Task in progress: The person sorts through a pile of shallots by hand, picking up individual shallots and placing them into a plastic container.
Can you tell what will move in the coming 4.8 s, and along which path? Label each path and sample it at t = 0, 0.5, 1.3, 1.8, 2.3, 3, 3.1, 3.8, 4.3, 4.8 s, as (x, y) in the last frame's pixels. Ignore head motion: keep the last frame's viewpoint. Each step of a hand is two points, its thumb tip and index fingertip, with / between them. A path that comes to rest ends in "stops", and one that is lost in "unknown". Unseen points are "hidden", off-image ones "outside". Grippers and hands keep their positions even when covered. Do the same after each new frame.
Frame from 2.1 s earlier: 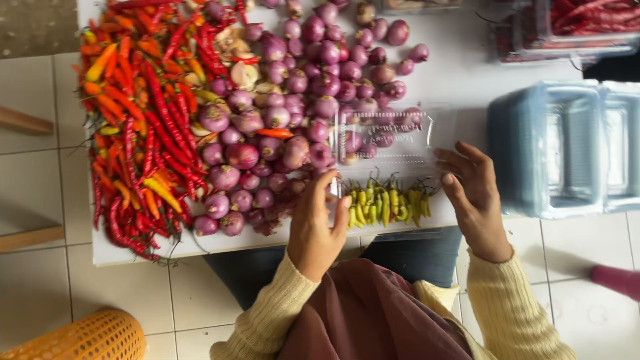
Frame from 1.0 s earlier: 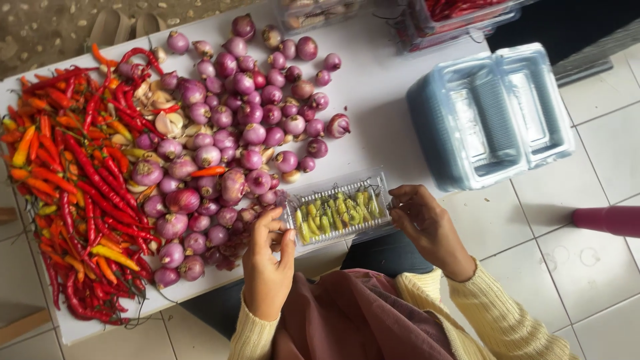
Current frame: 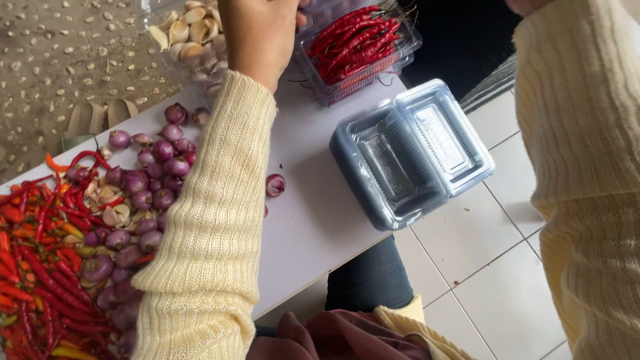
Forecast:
clear clamshell of green chilies: (348, 93) (376, 28) (369, 25) (367, 28) stops
left hand: outside (322, 46)/(319, 38) (314, 37)/(314, 31) (289, 34)/(291, 2) (282, 41)/outside (363, 240)/(352, 209) (366, 241)/(353, 208) (368, 239)/(360, 208) (375, 240)/(368, 207) (379, 238)/(376, 207)

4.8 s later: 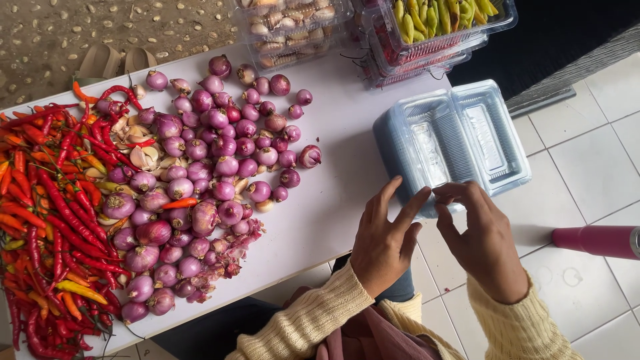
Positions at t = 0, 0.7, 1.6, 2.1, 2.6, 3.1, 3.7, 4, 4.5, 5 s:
clear clamshell with embossed lid: (459, 145) (459, 146) (369, 169) (310, 198) (293, 196) (300, 195) (300, 200) (301, 200) (302, 195) (304, 194)
small purple shallot: (303, 97) (303, 97) (303, 97) (303, 97) (303, 97) (303, 97) (312, 91) (307, 87) (287, 221) (284, 226)
left hand: (416, 222)/(425, 190) (408, 218)/(421, 192) (310, 256)/(308, 228) (280, 269)/(274, 254) (273, 270)/(262, 249) (276, 265)/(268, 250) (275, 265)/(266, 247) (274, 263)/(264, 243) (273, 257)/(266, 245) (275, 257)/(267, 244)
right hand: (443, 207)/(440, 194) (427, 213)/(444, 184) (412, 256)/(400, 258) (354, 243)/(339, 250) (328, 266)/(326, 247) (321, 163)/(321, 152) (312, 93)/(309, 85) (308, 83)/(302, 77) (292, 220)/(283, 220) (290, 238)/(275, 219)

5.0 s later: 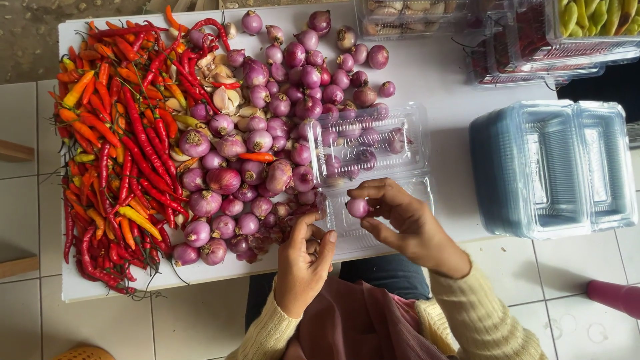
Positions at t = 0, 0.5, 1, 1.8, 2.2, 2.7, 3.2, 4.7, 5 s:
small purple shallot: (357, 207) (336, 207) (364, 232) (364, 232) (364, 232) (364, 232) (364, 232) (366, 227) (349, 231)
large round purple shallot: (378, 56) (378, 56) (378, 56) (375, 55) (381, 57) (386, 199) (386, 215) (346, 211) (346, 211)
left hand: (333, 236)/(326, 221) (331, 237)/(326, 218) (330, 236)/(323, 209) stops
right hand: (364, 221)/(353, 197) (342, 216)/(337, 202) (338, 216)/(342, 200) (376, 55)/(388, 59) (382, 59)/(393, 53) (386, 220)/(400, 193) (408, 226)/(384, 203) (365, 239)/(371, 218) (356, 239)/(352, 228)

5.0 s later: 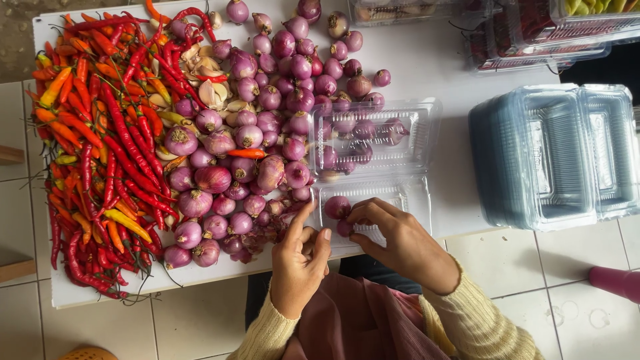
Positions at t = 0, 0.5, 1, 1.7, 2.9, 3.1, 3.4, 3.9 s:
tiny purple shallot: (382, 77) (382, 77) (382, 77) (377, 76) (374, 206) (367, 202) (362, 199) (359, 196)
right hand: (352, 235)/(348, 224) (350, 235)/(347, 229) (374, 178)/(373, 173) (371, 82)/(374, 69) (372, 219)/(370, 202) (370, 210)/(364, 197) (364, 205)/(359, 193) (368, 202)/(363, 197)

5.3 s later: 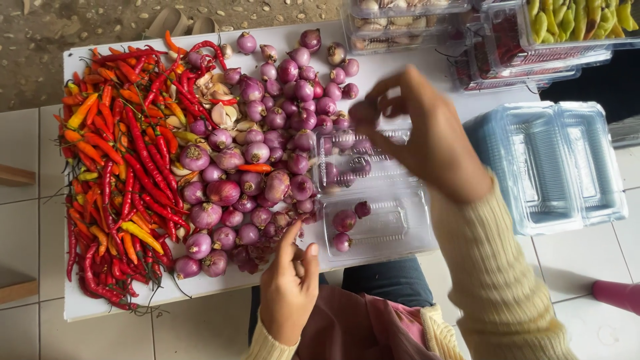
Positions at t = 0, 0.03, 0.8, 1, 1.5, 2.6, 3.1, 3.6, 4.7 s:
brownish pink shallot: (362, 114) (360, 131) (330, 238) (325, 238) (321, 242) (314, 244) (312, 240) (301, 237) (266, 231)
left hand: (312, 249)/(300, 224) (308, 250)/(297, 226) (317, 252)/(318, 218) (327, 260)/(317, 217) (321, 259)/(317, 220) (314, 259)/(313, 221) (308, 253)/(311, 218) (308, 256)/(292, 223) (273, 251)/(253, 217)
right hand: (357, 128)/(374, 105) (353, 147)/(370, 122) (342, 250)/(345, 233) (336, 252)/(345, 236) (332, 259)/(341, 245) (333, 255)/(338, 251) (332, 248)/(335, 242) (321, 253)/(327, 255) (310, 254)/(304, 249)

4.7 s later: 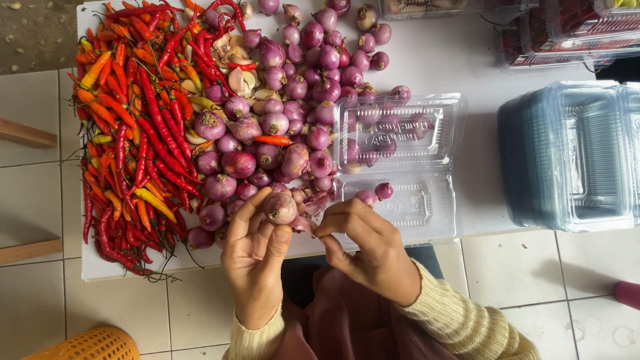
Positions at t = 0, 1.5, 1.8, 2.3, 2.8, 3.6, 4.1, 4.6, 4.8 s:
brownish pink shallot: (279, 208) (270, 212) (288, 215) (302, 222) (306, 224) (302, 227) (289, 230) (283, 218) (291, 218)
left hand: (285, 229)/(266, 192) (271, 229)/(263, 198) (287, 234)/(281, 192) (302, 241)/(298, 197) (307, 242)/(300, 203) (296, 241)/(304, 204) (267, 243)/(287, 210) (272, 237)/(275, 199) (290, 240)/(285, 201)
right hand: (324, 236)/(318, 230) (315, 222)/(305, 212) (314, 225)/(305, 203) (320, 237)/(319, 231) (325, 239)/(324, 233) (330, 242)/(324, 241) (341, 210)/(344, 204) (322, 221)/(317, 213) (316, 245)/(310, 227)

